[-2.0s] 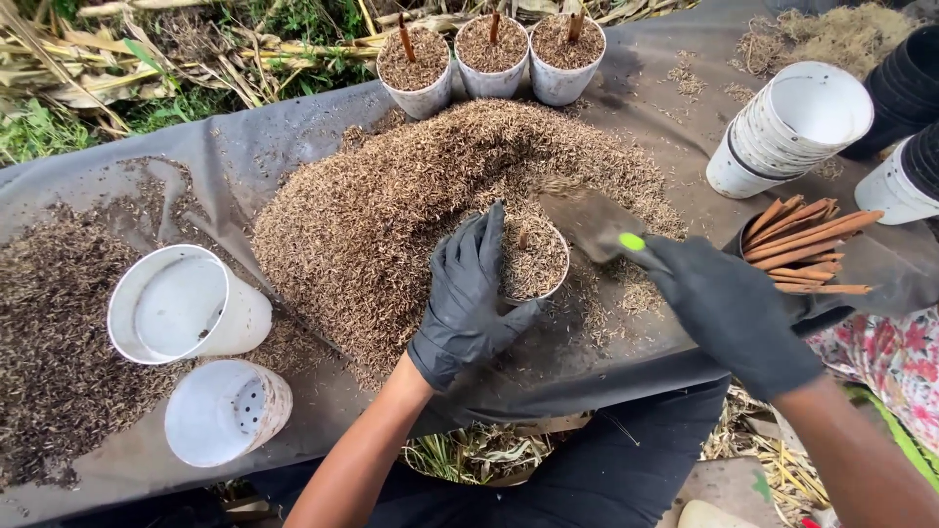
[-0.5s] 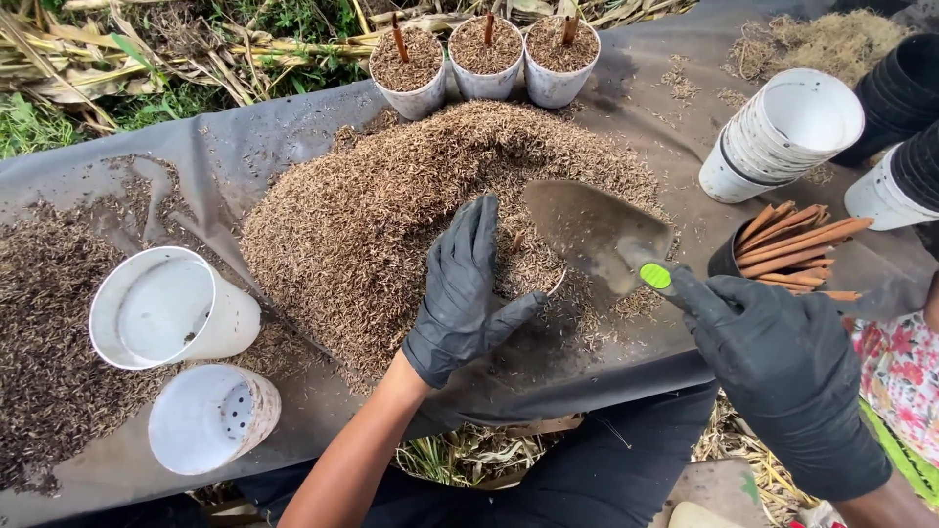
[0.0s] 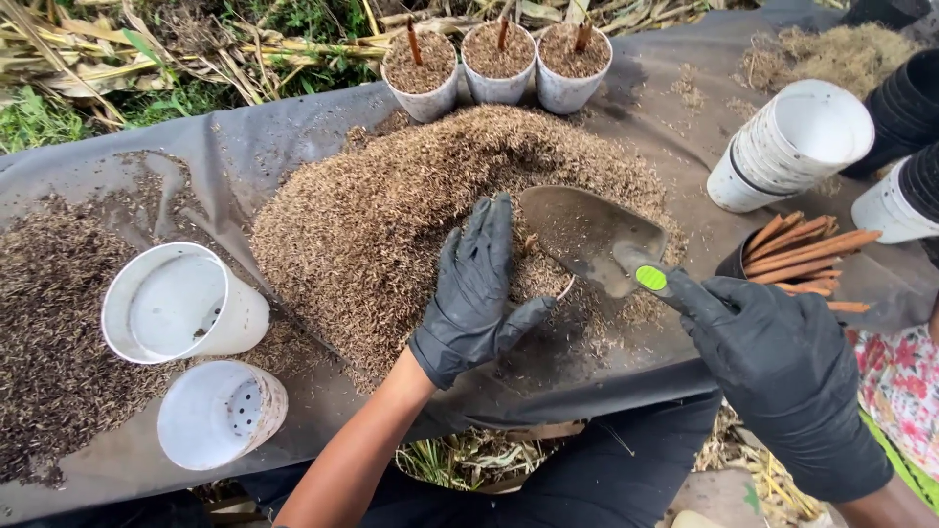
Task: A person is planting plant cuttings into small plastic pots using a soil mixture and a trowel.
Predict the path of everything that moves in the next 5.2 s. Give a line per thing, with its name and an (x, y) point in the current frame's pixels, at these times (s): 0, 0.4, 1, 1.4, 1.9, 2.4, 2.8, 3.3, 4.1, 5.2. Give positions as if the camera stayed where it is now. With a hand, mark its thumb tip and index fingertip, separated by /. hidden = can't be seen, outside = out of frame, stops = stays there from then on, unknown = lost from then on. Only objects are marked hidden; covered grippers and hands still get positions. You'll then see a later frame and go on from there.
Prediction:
garden trowel with black and green handle: (631, 264) (642, 247) (609, 240) stops
left hand: (548, 297)/(506, 203) (495, 269)/(484, 200) (515, 294)/(489, 199) (553, 330)/(516, 198) (551, 322)/(523, 190) (512, 326)/(489, 204) (494, 317)/(464, 222) (504, 321)/(469, 225) (518, 334)/(481, 229) (504, 332)/(475, 230)
right hand: (702, 320)/(673, 275) (697, 302)/(693, 257) (636, 287)/(637, 250) (579, 287)/(600, 215) (530, 325)/(556, 205) (523, 312)/(555, 196) (519, 334)/(544, 208) (524, 343)/(550, 213) (520, 340)/(548, 220) (537, 330)/(581, 195)

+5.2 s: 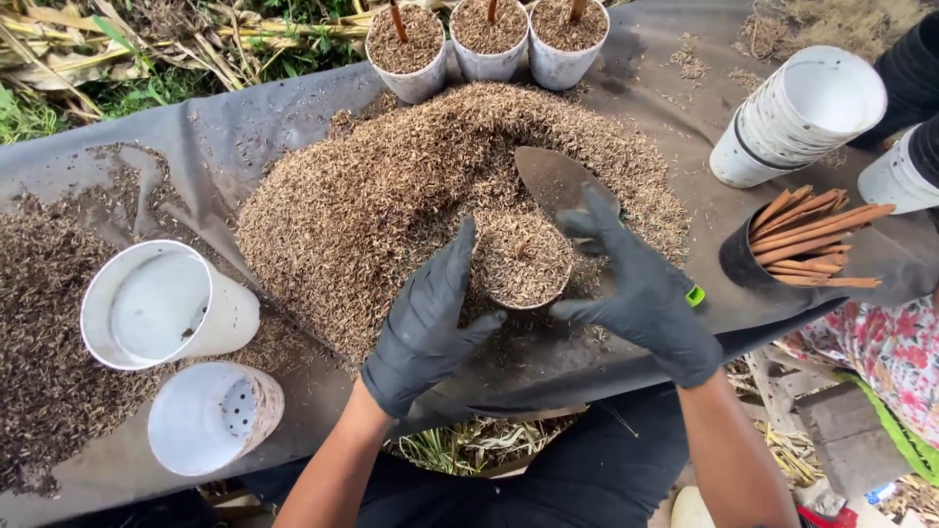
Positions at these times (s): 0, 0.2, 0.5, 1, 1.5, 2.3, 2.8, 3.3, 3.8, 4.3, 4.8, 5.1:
left hand: (501, 323)/(466, 218) (500, 313)/(470, 223) (503, 315)/(477, 225) (464, 293)/(458, 233) (460, 289)/(457, 247) (468, 262)/(466, 268) (404, 248)/(410, 229) (545, 341)/(490, 198) (535, 332)/(505, 212) (539, 327)/(512, 204) (537, 330)/(493, 220) (524, 327)/(497, 235)
right hand: (535, 321)/(578, 177) (506, 321)/(561, 182) (515, 330)/(545, 208) (524, 321)/(541, 220) (623, 266)/(645, 222) (642, 286)/(616, 238) (626, 274)/(594, 251) (569, 274)/(545, 199) (545, 309)/(532, 216) (534, 308)/(536, 203) (518, 340)/(539, 222) (501, 344)/(529, 237)

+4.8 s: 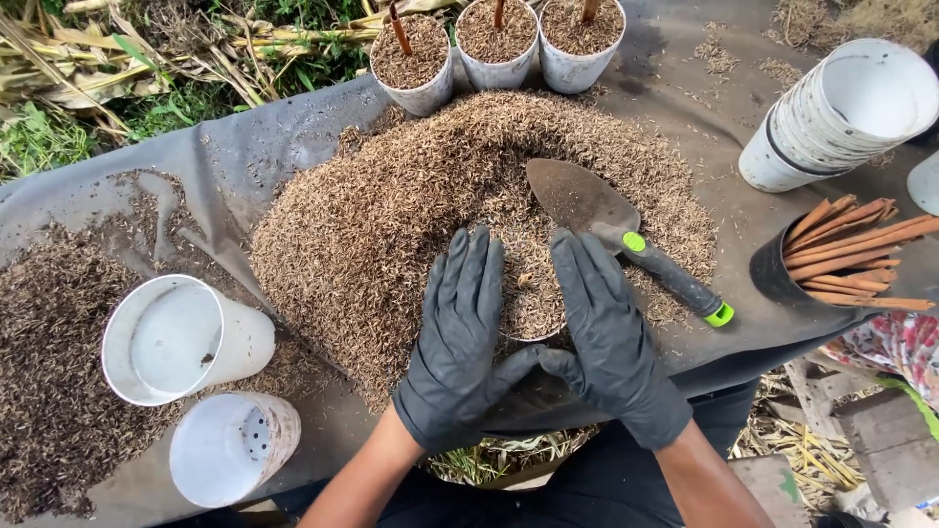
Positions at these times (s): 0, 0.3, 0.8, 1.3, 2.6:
left hand: (550, 356)/(500, 243) (538, 348)/(506, 256) (524, 345)/(526, 296) (519, 345)/(528, 306) (526, 344)/(527, 292)
right hand: (528, 371)/(550, 243) (512, 371)/(541, 257) (529, 354)/(535, 292) (531, 342)/(532, 311) (523, 342)/(533, 249)

